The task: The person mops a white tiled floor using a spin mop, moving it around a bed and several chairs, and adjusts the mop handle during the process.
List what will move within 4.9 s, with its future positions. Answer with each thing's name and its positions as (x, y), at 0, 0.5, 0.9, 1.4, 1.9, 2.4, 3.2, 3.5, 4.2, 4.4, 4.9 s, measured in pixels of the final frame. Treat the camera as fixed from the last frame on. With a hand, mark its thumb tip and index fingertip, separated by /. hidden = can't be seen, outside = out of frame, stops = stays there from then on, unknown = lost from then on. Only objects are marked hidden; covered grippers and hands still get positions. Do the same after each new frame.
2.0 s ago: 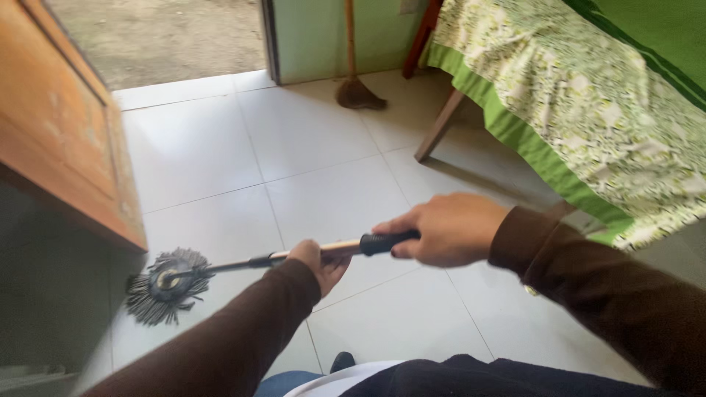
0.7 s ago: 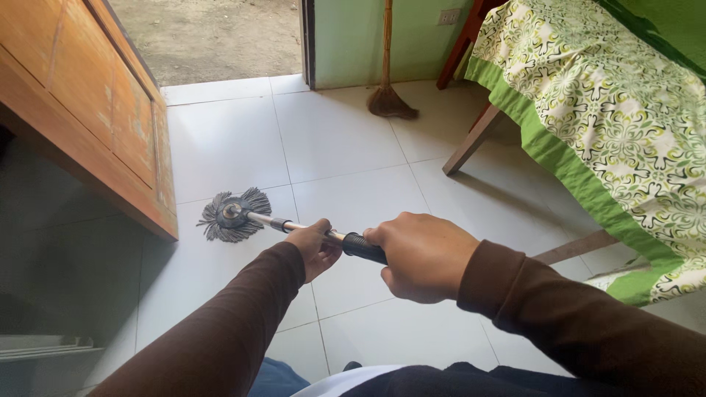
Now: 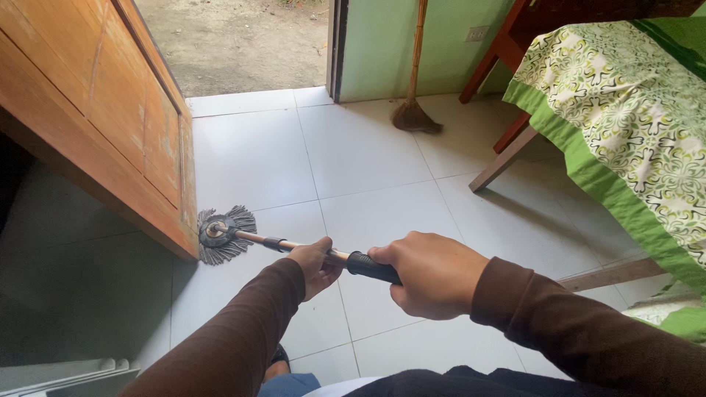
spin mop with gray head and metal handle: (275, 244) (239, 226) (239, 224) (287, 233) (248, 179) (240, 106) (264, 155) (277, 125) (300, 109) (287, 128) (284, 86)
left hand: (330, 240)/(332, 251) (286, 226)/(287, 234) (282, 237)/(282, 245) (325, 230)/(335, 240) (302, 191)/(305, 196) (282, 132)/(284, 139) (316, 151)/(320, 158) (318, 136)/(319, 143) (342, 126)/(345, 133) (325, 138)/(330, 143) (329, 93)/(334, 98)
right hand: (404, 289)/(370, 257) (338, 261)/(321, 246) (305, 279)/(305, 262) (379, 258)/(376, 248) (325, 191)/(323, 186) (266, 112)/(276, 123) (354, 120)/(339, 117) (360, 100)/(350, 97) (390, 93)/(373, 90) (373, 102)/(361, 109) (356, 53)/(368, 63)

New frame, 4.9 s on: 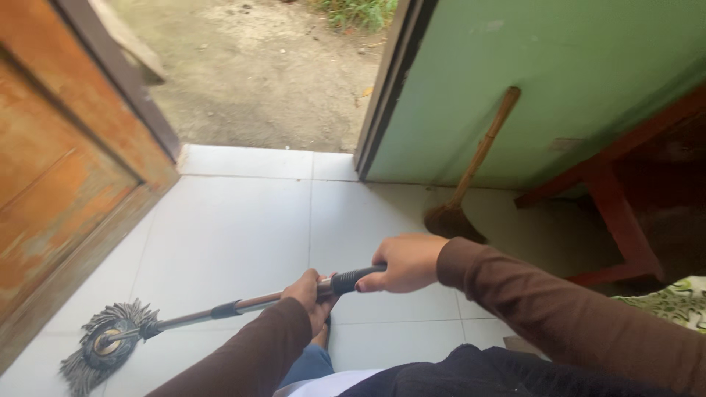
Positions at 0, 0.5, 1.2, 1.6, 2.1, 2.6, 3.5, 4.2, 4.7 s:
spin mop with gray head and metal handle: (226, 310) (324, 198) (382, 275) (398, 279) (372, 161) (314, 188) (313, 130) (251, 150) (231, 161)
left hand: (316, 276)/(324, 280) (377, 206)/(376, 211) (442, 260)/(442, 268) (452, 261)/(452, 267) (397, 185)/(396, 191) (377, 207)/(381, 218) (351, 142)/(354, 150) (325, 155)/(329, 168) (292, 163)/(295, 170)
right hand: (362, 290)/(385, 281) (413, 231)/(444, 245) (554, 322)/(567, 335) (557, 305)/(574, 308) (431, 207)/(448, 230) (451, 244)/(459, 253) (370, 145)/(397, 163) (362, 159)/(380, 173) (318, 161)/(339, 165)

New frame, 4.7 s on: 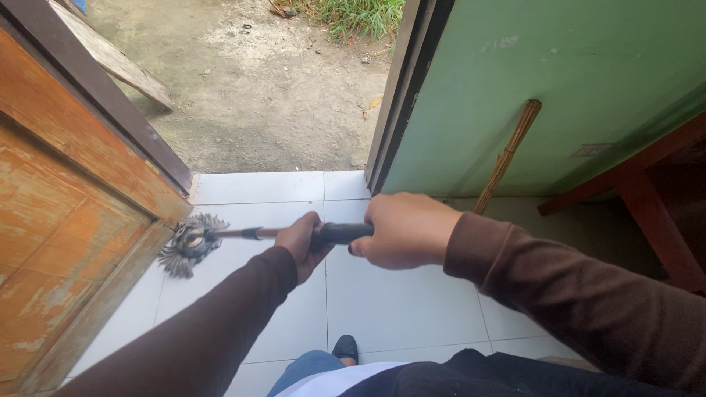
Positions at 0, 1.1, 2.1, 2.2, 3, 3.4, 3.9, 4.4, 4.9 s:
spin mop with gray head and metal handle: (252, 234) (506, 344) (545, 334) (561, 335) (541, 292) (539, 285) (513, 303) outside outside
left hand: (316, 218)/(319, 225) (554, 322)/(552, 327) (624, 387)/(618, 381) (654, 365)/(654, 374) (592, 334)/(594, 344) (591, 336)/(583, 344) (547, 330)/(545, 338) outside outside
right hand: (354, 250)/(377, 245) outside outside outside outside/(635, 362) outside/(645, 378) outside outside outside

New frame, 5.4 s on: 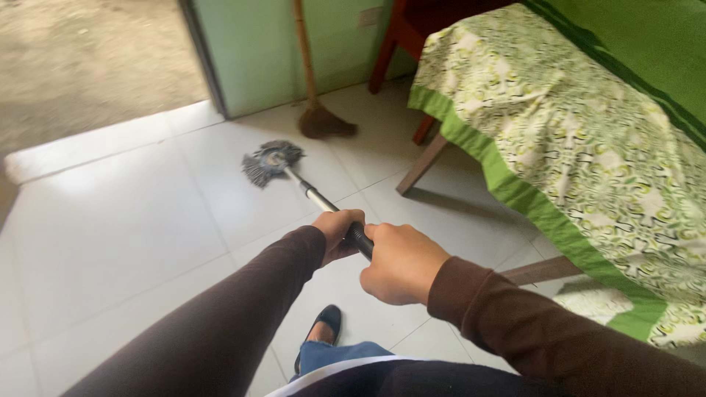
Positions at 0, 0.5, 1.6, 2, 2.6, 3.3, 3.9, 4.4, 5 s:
spin mop with gray head and metal handle: (307, 189) (133, 364) outside outside outside outside outside outside outside
left hand: (363, 220)/(362, 228) (234, 346)/(241, 350) outside outside outside outside outside outside outside
right hand: (375, 277)/(373, 252) outside outside outside outside outside outside outside outside

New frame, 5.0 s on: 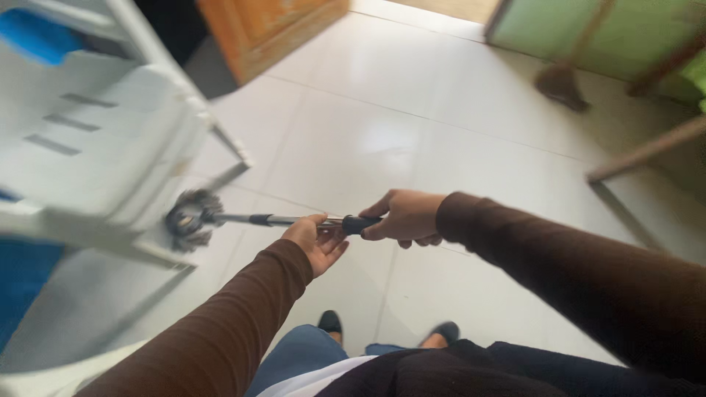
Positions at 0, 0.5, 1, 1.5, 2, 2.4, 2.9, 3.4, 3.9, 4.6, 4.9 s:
spin mop with gray head and metal handle: (261, 219) (216, 283) (304, 375) outside outside outside outside outside outside (358, 321) (347, 219)
left hand: (321, 217)/(331, 221) (196, 318)/(206, 308) (320, 363)/(325, 351) outside outside outside outside outside outside (382, 336)/(385, 348) (377, 252)/(383, 259)
right hand: (368, 240)/(361, 221) (343, 306)/(342, 286) outside/(481, 389) outside outside outside outside outside outside outside (420, 320)/(429, 290)

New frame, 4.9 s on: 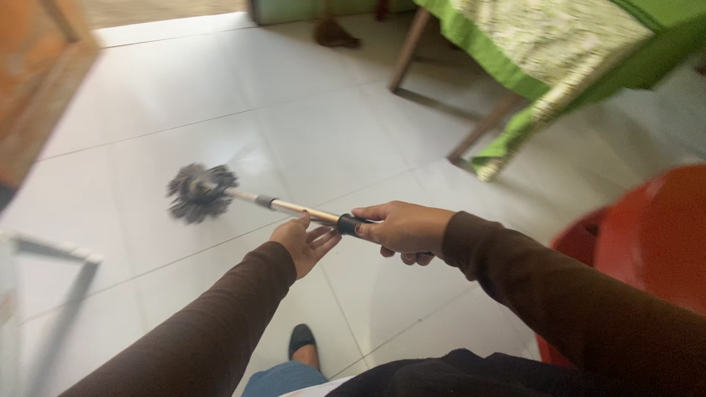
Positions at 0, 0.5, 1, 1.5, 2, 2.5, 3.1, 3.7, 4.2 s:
spin mop with gray head and metal handle: (266, 202) (336, 171) (345, 115) (435, 134) (428, 118) (356, 83) (294, 54) (306, 60) (423, 79)
left hand: (306, 217)/(313, 223) (384, 191)/(399, 198) (354, 164)/(356, 169) (460, 141)/(466, 147) (456, 131)/(459, 137) (367, 108)/(368, 113) (305, 77)/(318, 83) (324, 88)/(328, 90) (452, 98)/(452, 105)
right hand: (363, 231)/(358, 213) (449, 203)/(437, 189) (409, 146)/(399, 141) (584, 97)/(564, 101) (559, 97)/(544, 103) (434, 65)/(423, 72) (348, 44)/(342, 48) (365, 58)/(355, 60) (514, 68)/(498, 73)

